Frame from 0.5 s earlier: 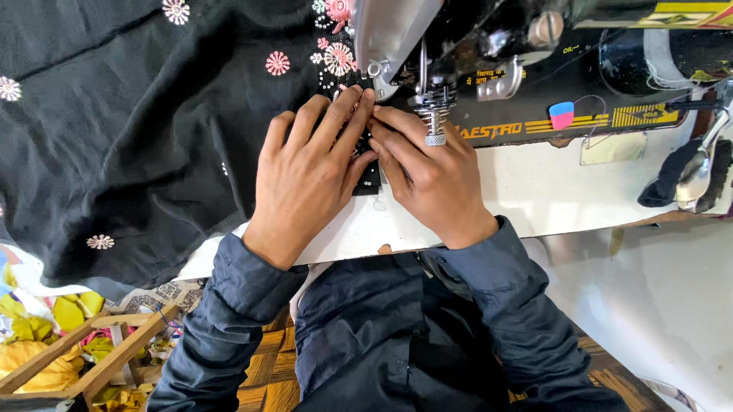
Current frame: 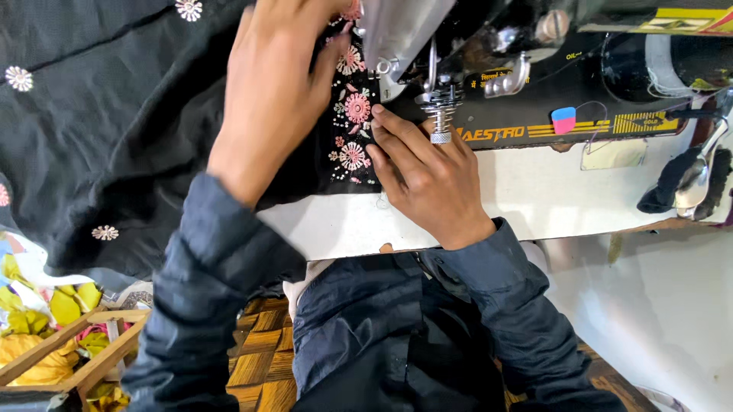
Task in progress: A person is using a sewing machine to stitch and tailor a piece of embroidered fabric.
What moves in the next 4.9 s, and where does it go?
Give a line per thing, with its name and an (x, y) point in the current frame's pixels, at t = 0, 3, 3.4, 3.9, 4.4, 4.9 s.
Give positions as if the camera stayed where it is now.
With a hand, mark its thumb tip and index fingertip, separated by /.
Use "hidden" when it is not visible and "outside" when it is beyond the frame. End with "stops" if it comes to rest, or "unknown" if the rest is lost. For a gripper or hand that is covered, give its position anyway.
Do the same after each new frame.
black floral embroidered fabric: (160, 69) (150, 31) (177, 41) (190, 46) (200, 49) (185, 53)
left hand: (348, 42)/(340, 23) outside (362, 138)/(365, 120) (355, 135)/(370, 131) stops
right hand: (373, 145)/(373, 127) (386, 118)/(383, 94) (392, 158)/(383, 143) (397, 161)/(381, 145) (398, 164)/(380, 146) (389, 160)/(383, 135)

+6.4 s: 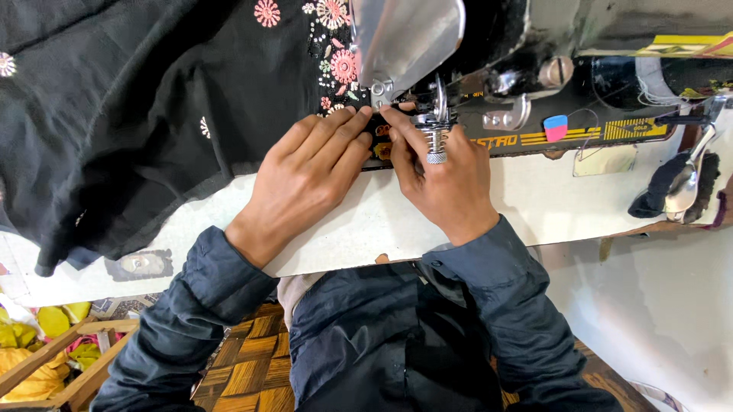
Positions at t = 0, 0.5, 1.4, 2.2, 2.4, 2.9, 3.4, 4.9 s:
black floral embroidered fabric: (160, 59) (158, 55) (158, 58) (170, 67) (171, 65) (163, 66) (163, 66) (131, 44)
left hand: (362, 141)/(363, 138) (360, 139)/(364, 128) (347, 138)/(360, 124) (327, 130)/(351, 128) (336, 134)/(360, 124) (347, 137)/(363, 126) (329, 136)/(363, 120) (359, 26)/(345, 14)
right hand: (398, 132)/(385, 111) (400, 128)/(385, 108) (396, 138)/(382, 117) (388, 142)/(374, 136) (390, 142)/(376, 138) (384, 144)/(374, 140) (384, 146)/(374, 144) (379, 143)/(359, 124)

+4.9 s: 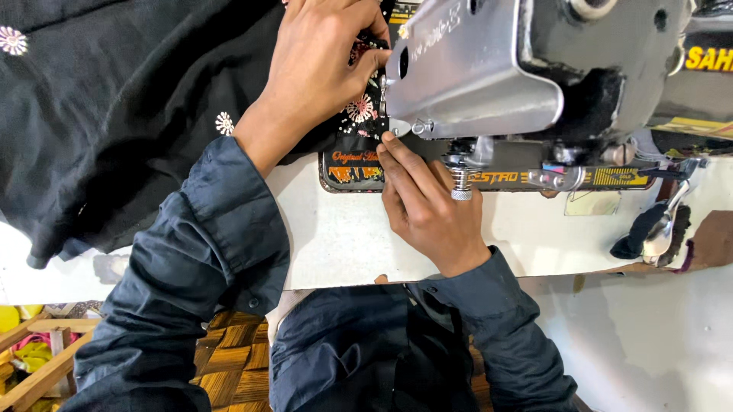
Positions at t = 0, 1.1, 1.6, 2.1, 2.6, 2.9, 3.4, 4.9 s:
black floral embroidered fabric: (166, 48) (165, 31) (103, 43) (36, 94) (23, 112) (18, 118) (40, 122) (144, 127)
tailor's scissors with black wrapped handles: (667, 220) (667, 220) (667, 220) (667, 220) (675, 212) (664, 249) (385, 332) (677, 218)
left hand: (386, 57)/(375, 44) (388, 10)/(353, 7) outside/(319, 2) (295, 5)/(272, 10) (270, 19)/(250, 21) (263, 19)/(245, 24) (265, 17)/(247, 32) outside
right hand: (396, 169)/(378, 148) (393, 165)/(389, 121) (407, 162)/(406, 130) (628, 229)/(658, 205) (662, 240)/(681, 224) (659, 280)/(657, 250) (410, 372)/(378, 378) (480, 271)/(493, 256)

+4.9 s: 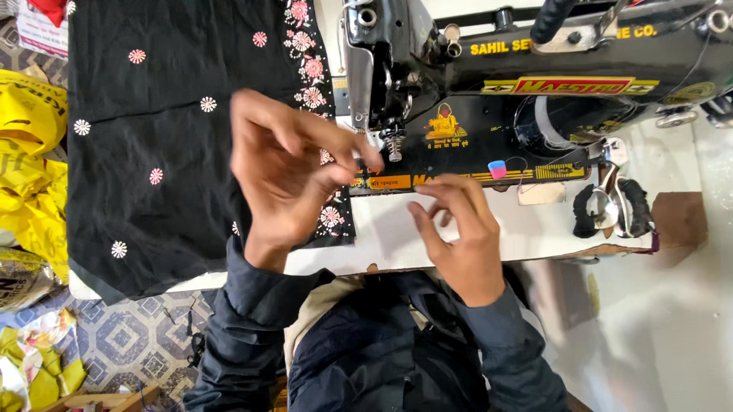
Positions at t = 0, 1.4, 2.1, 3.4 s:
left hand: (354, 156)/(299, 145) (380, 127)/(364, 108) (345, 236)/(371, 244) (345, 263)/(326, 280)
right hand: (417, 206)/(422, 192) (386, 173)/(385, 159) (407, 186)/(393, 164) unknown

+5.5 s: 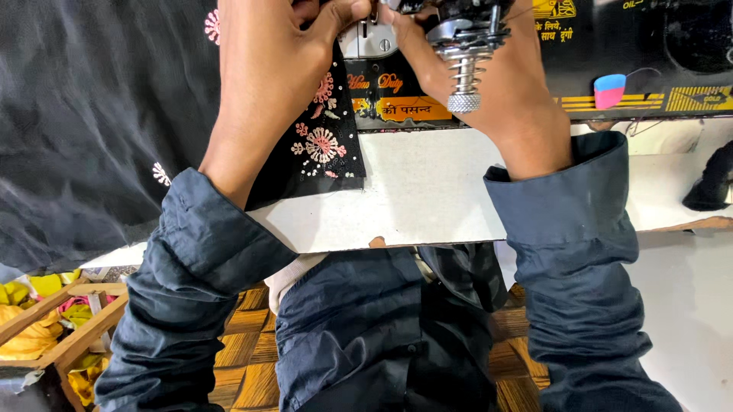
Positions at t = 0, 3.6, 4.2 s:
right hand: (390, 27)/(418, 28) (387, 25)/(412, 19) outside

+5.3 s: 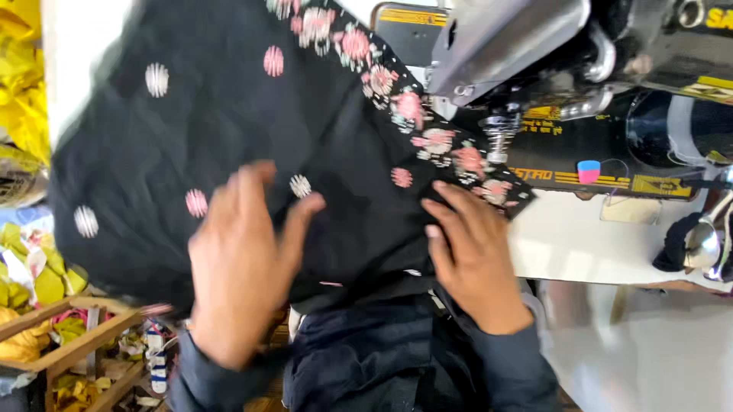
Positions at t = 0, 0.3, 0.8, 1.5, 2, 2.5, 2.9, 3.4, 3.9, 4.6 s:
black floral embroidered fabric: (281, 166) (321, 204) (310, 223) (381, 224) (380, 216) (378, 228) (387, 222) (384, 216) (373, 214) (378, 234)
left hand: (318, 196)/(272, 172) (211, 31)/outside (80, 54)/(47, 54) (223, 120)/(183, 95) (277, 173)/(242, 120) (275, 199)/(235, 142) (275, 198)/(235, 142) (275, 195)/(235, 140) (268, 192)/(229, 135) (187, 178)/(176, 171)
right hand: (430, 227)/(423, 201) (503, 190)/(520, 167) (564, 237)/(591, 232) (563, 180)/(591, 148) (487, 195)/(532, 148) (450, 221)/(481, 170) (566, 189)/(586, 172) (557, 161)/(584, 160) (554, 157)/(558, 156) (587, 194)/(596, 188)

